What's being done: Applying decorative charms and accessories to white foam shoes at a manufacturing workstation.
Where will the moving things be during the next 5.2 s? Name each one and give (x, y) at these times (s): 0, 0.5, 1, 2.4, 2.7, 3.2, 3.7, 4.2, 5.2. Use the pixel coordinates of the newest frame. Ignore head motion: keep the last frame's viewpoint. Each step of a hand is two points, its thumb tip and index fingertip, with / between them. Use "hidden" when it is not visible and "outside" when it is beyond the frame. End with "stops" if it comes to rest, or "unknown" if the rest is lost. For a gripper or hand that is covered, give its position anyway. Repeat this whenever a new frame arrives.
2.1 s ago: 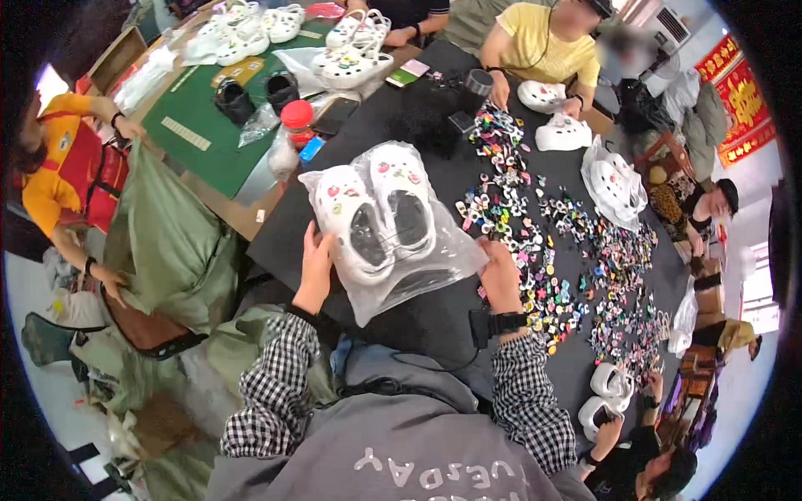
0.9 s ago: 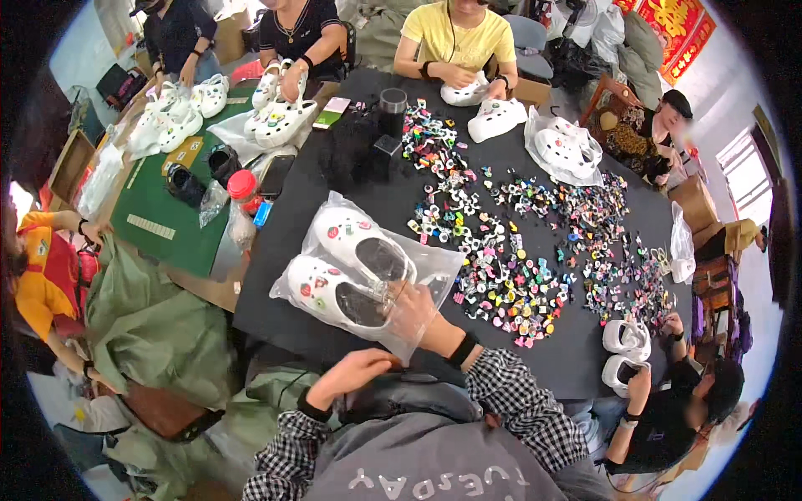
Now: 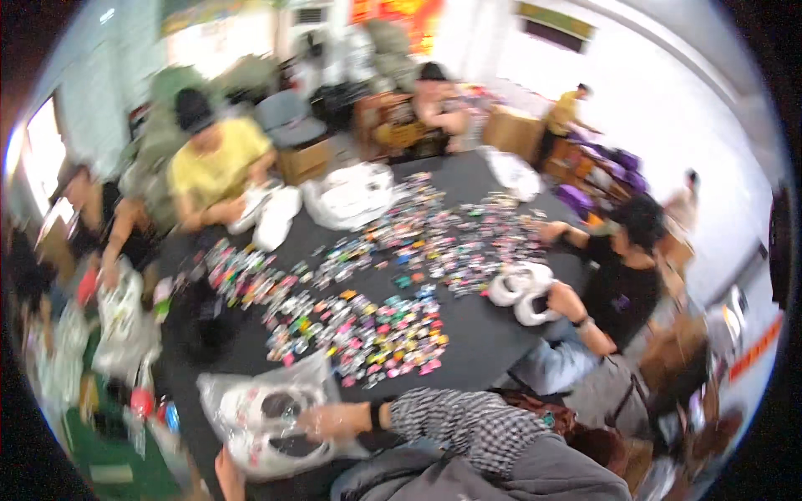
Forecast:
white foam clog with strawberry and avocado charms: (276, 452) (298, 432) (348, 424) (285, 452) (288, 444) (280, 443) stops
white foam clog with strawberry and pink square charms: (272, 407) (323, 402) (342, 373) (301, 411) (323, 413) (327, 415) (319, 418) stops
clear plastic bag: (269, 418) (234, 405) (237, 451) (237, 421) stops
pink oval charm: hidden hidden (326, 413) (275, 432) (289, 424) (284, 428) stops
red and brown charm: hidden hidden (327, 431) (263, 442) (272, 428) stops
left hand: (242, 447)/(234, 435) (210, 477)/(195, 469) (201, 499)/(198, 496) (297, 472)/(260, 465) (287, 467)/(256, 445) (285, 467)/(269, 452) (339, 448)/(329, 430) (366, 453)/(361, 437) (316, 462)/(303, 451)
right hand: (327, 432)/(321, 426) (361, 426)/(355, 418) (412, 399)/(403, 396) (323, 413)/(300, 389) (352, 424)/(327, 387) (357, 432)/(340, 395) (396, 423)/(380, 404) (556, 383)/(552, 365) (375, 434)/(355, 424)

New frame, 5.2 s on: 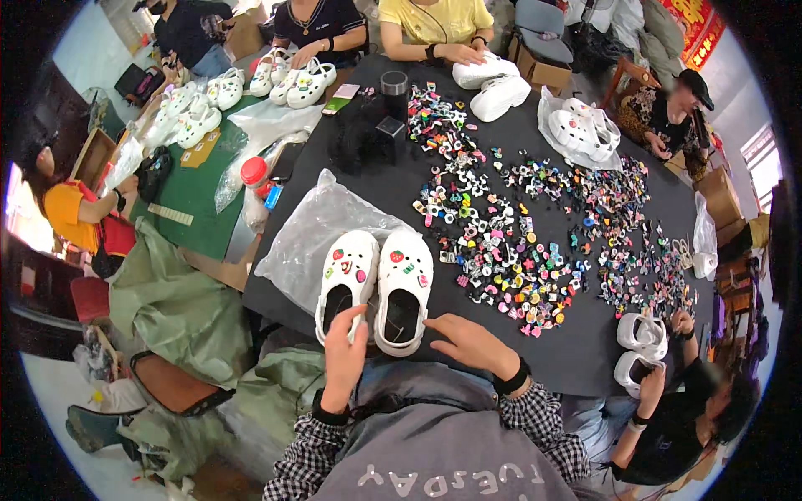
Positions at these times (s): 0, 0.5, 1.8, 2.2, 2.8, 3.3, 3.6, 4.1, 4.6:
left hand: (364, 326)/(361, 309) (340, 307)/(338, 291) (358, 283)/(356, 275) (358, 282)/(356, 271) (355, 282)/(357, 275) (355, 285)/(355, 276) (353, 284)/(353, 278) (346, 283)/(348, 283) (345, 286)/(344, 286)
right hand: (435, 343)/(428, 321) (380, 324)/(379, 298) (375, 287)/(373, 283) (373, 281)/(368, 272) (369, 282)/(369, 274) (369, 282)/(366, 272) (369, 274)/(374, 272) (351, 274)/(366, 279) (356, 278)/(366, 277)

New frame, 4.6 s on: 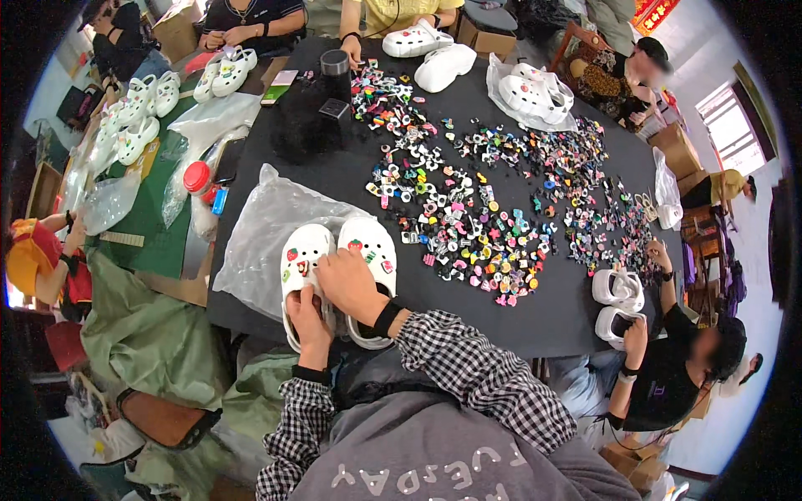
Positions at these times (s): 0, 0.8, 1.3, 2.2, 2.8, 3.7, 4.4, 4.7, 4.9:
pink oval charm: hidden hidden hidden (485, 250) (544, 271) (537, 249) (472, 280) hidden hidden
red and brown charm: (303, 267) (293, 277) (291, 284) (281, 271) (289, 266) (294, 266) stops
left hand: (308, 284)/(307, 285) (294, 299)/(295, 291) (289, 307)/(294, 286) (277, 294)/(286, 276) (287, 288)/(296, 277) (289, 286)/(301, 273) (297, 289)/(298, 278) (307, 287)/(307, 277) (305, 286)/(307, 279)
right hand: (318, 274)/(328, 272) (314, 287)/(319, 281) (309, 292)/(313, 287) (493, 253)/(484, 253) (549, 268)/(548, 271) (539, 251)/(537, 248) (476, 276)/(476, 271) (457, 265)/(459, 251) (449, 261)/(452, 245)

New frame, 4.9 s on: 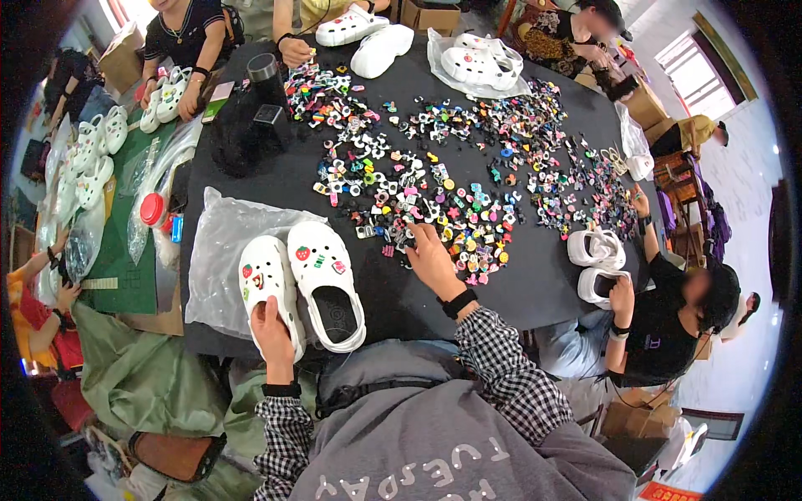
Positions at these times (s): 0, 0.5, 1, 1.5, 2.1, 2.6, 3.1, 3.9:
right hand: (410, 248)/(411, 231) (418, 241)/(417, 231) (413, 222)/(410, 214) (414, 225)/(412, 215) (408, 227)/(410, 215) (415, 223)/(414, 215) (419, 224)/(418, 215) (420, 230)/(420, 219)

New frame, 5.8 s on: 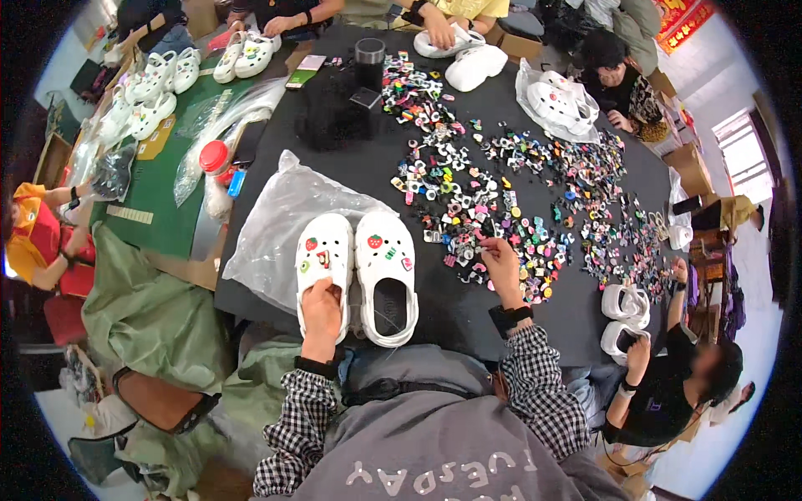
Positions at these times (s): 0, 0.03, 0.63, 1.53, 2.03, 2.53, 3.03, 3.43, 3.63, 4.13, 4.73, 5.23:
red and brown charm: (325, 259) (324, 259) (326, 255) (318, 258) (339, 259) (344, 261) (380, 244) hidden hidden hidden hidden hidden
green lettering charm: hidden hidden hidden hidden hidden hidden hidden hidden hidden (521, 224) (376, 237) (338, 254)
left hand: (327, 280)/(328, 271) (328, 280)/(329, 272) (331, 280)/(330, 271) (327, 283)/(323, 272) (342, 277)/(343, 270) (343, 278)/(343, 268) (328, 276)/(333, 273) (331, 276)/(335, 272) (332, 277)/(339, 271) (339, 277)/(343, 270) (344, 277)/(343, 265) (351, 278)/(349, 265)
right hand: (484, 250)/(485, 244) (485, 251)/(485, 245) (483, 257)/(485, 249) (483, 261)/(485, 252) (352, 266)/(343, 247) (345, 268)/(345, 256) (373, 251)/(379, 238) (513, 227)/(512, 223) (522, 226)/(521, 223) (524, 231)/(528, 227) (386, 240)/(382, 229) (344, 253)/(342, 246)

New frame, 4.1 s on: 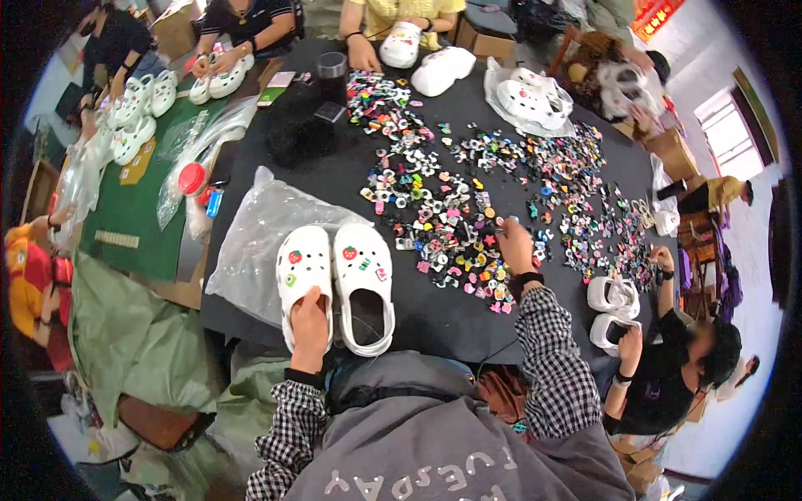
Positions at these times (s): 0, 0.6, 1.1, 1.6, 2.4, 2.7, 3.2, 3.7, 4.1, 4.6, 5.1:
green lettering charm: (500, 225) (348, 248) (315, 266) (328, 266) (325, 270) (331, 271) (330, 272) (313, 268) (304, 267) (310, 267) (314, 268)
left hand: (318, 289)/(322, 282) (323, 289)/(322, 277) (329, 289)/(328, 276) (330, 286)/(335, 278) (331, 289)/(333, 278) (335, 289)/(334, 277) (331, 289)/(334, 279) (313, 289)/(317, 278) (318, 295)/(323, 284) (345, 307)/(332, 282) (359, 312)/(333, 282)
right hand: (504, 232)/(508, 227) (358, 250)/(354, 240) (320, 266)/(319, 258) (325, 265)/(325, 258) (330, 266)/(320, 232) (332, 270)/(312, 219) (329, 269)/(317, 226) (368, 245)/(363, 230) (399, 294)/(404, 270) (385, 308)/(403, 274) (386, 308)/(400, 278)

